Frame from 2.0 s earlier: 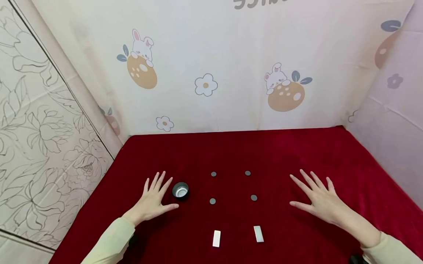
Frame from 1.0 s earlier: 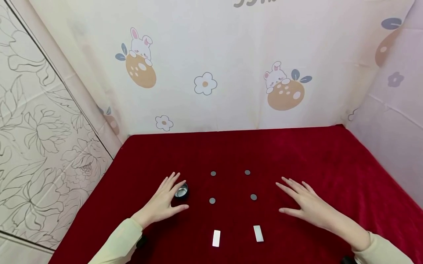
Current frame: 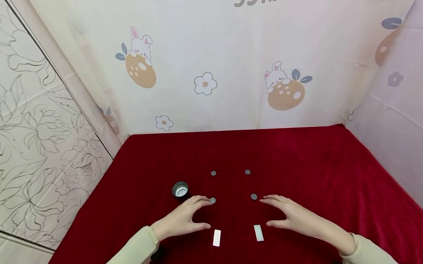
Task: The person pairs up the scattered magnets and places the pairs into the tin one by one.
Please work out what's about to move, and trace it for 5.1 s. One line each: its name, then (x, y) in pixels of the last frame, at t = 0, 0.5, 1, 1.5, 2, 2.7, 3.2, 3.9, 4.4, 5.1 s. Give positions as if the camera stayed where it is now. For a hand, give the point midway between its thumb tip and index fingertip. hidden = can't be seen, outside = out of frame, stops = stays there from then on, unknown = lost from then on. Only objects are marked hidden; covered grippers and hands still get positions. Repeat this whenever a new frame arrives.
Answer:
silver rectangular magnet: (217, 238) (217, 238) (217, 238) (217, 238) (217, 239) (222, 239) (228, 239) (234, 239) (233, 241) (231, 243)
silver rectangular magnet: (259, 232) (259, 232) (259, 232) (259, 232) (258, 233) (254, 235) (248, 237) (241, 239) stops
left hand: (218, 216) (225, 228) (226, 236) (226, 241) (224, 243) (229, 242) (235, 242) (240, 243) (238, 241) (228, 228)
right hand: (271, 214) (265, 224) (263, 231) (264, 237) (268, 237) (263, 238) (257, 241) (251, 243) (248, 242) (242, 239)

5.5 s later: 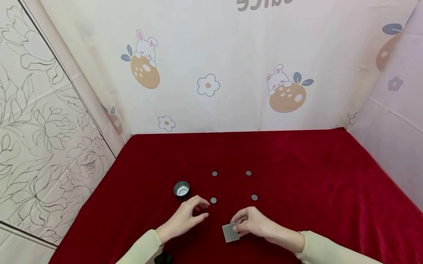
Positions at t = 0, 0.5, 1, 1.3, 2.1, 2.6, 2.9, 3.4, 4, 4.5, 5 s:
silver rectangular magnet: (227, 233) (219, 215) (211, 204) (204, 197) (191, 188) (184, 188) (183, 187) (182, 187) (183, 189) (183, 190) hidden
silver rectangular magnet: (235, 232) (227, 214) (217, 203) (210, 197) (197, 188) (190, 188) (188, 187) (186, 187) (185, 188) (185, 188) hidden
left hand: (215, 211) (199, 195) (191, 187) (189, 188) (187, 190) (187, 190) (188, 190) (187, 190) (187, 190) (188, 190) (192, 188)
right hand: (239, 228) (231, 211) (223, 199) (218, 193) (203, 185) (196, 185) (194, 184) (193, 184) (190, 184) (192, 188) (206, 191)

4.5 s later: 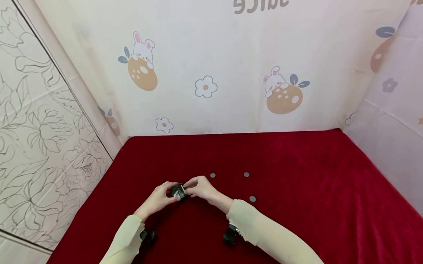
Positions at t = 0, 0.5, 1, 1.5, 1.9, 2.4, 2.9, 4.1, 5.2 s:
gray disc magnet: (212, 202) (212, 202) (212, 202) (212, 202) (212, 202) (212, 202) (212, 202) (222, 204) (230, 203)
gray disc magnet: (252, 199) (252, 199) (252, 199) (252, 199) (252, 199) (252, 199) (253, 199) (245, 201) (236, 203)
left hand: (186, 192) (190, 190) (202, 192) (214, 196) (219, 201) (220, 204) (220, 204) (229, 207) (237, 206)
right hand: (190, 190) (204, 193) (220, 194) (239, 193) (252, 196) (258, 200) (259, 202) (252, 203) (243, 205)

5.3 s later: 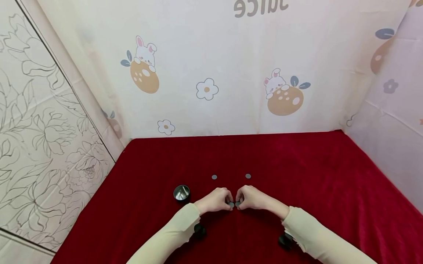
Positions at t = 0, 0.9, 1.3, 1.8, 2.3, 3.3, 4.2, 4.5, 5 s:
gray disc magnet: (231, 205) (232, 205) (232, 205) (231, 205) (231, 206) (220, 198) (203, 193) (199, 193) (190, 193)
gray disc magnet: (238, 204) (238, 204) (237, 203) (236, 203) (235, 203) (224, 196) (207, 191) (203, 191) (194, 191)
left hand: (239, 208) (235, 201) (225, 199) (213, 198) (202, 196) (187, 193) stops
right hand: (244, 207) (242, 205) (238, 206) (237, 208) (238, 207) (226, 201) (209, 196) (204, 196) (195, 196)

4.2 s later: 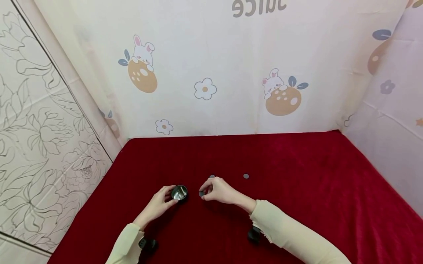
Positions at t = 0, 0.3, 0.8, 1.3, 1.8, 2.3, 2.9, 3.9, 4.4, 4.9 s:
gray disc magnet: (201, 194) (196, 193) (187, 193) (180, 192) (179, 191) hidden hidden hidden hidden hidden
gray disc magnet: (205, 191) (200, 191) (191, 191) (184, 190) hidden hidden hidden hidden hidden hidden
left hand: (183, 194) (183, 194) (183, 195) (182, 195) (182, 195) (183, 195) (186, 190) (212, 179) (217, 177) (219, 176)
right hand: (207, 196) (202, 196) (193, 196) (187, 194) (184, 193) (185, 191) (195, 189) (233, 179) (248, 175) (252, 176)

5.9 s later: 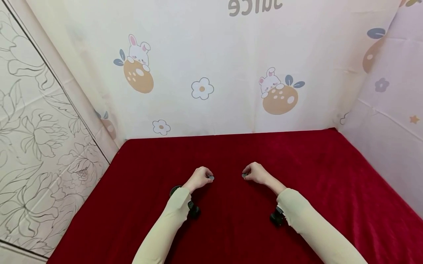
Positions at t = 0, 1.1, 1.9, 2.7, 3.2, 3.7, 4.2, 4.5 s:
gray disc magnet: (211, 177) (223, 182) (227, 183) (226, 184) (226, 184) (225, 185) (225, 185) (219, 185)
gray disc magnet: (244, 175) (234, 181) (231, 183) (231, 183) (230, 183) (229, 183) (228, 182) (223, 182)
left hand: (219, 179) (232, 184) (234, 185) (231, 182) (221, 183) (206, 186) (193, 189) (188, 192)
right hand: (250, 176) (241, 182) (239, 184) (236, 185) (231, 184) (231, 186) (231, 186) (225, 185)

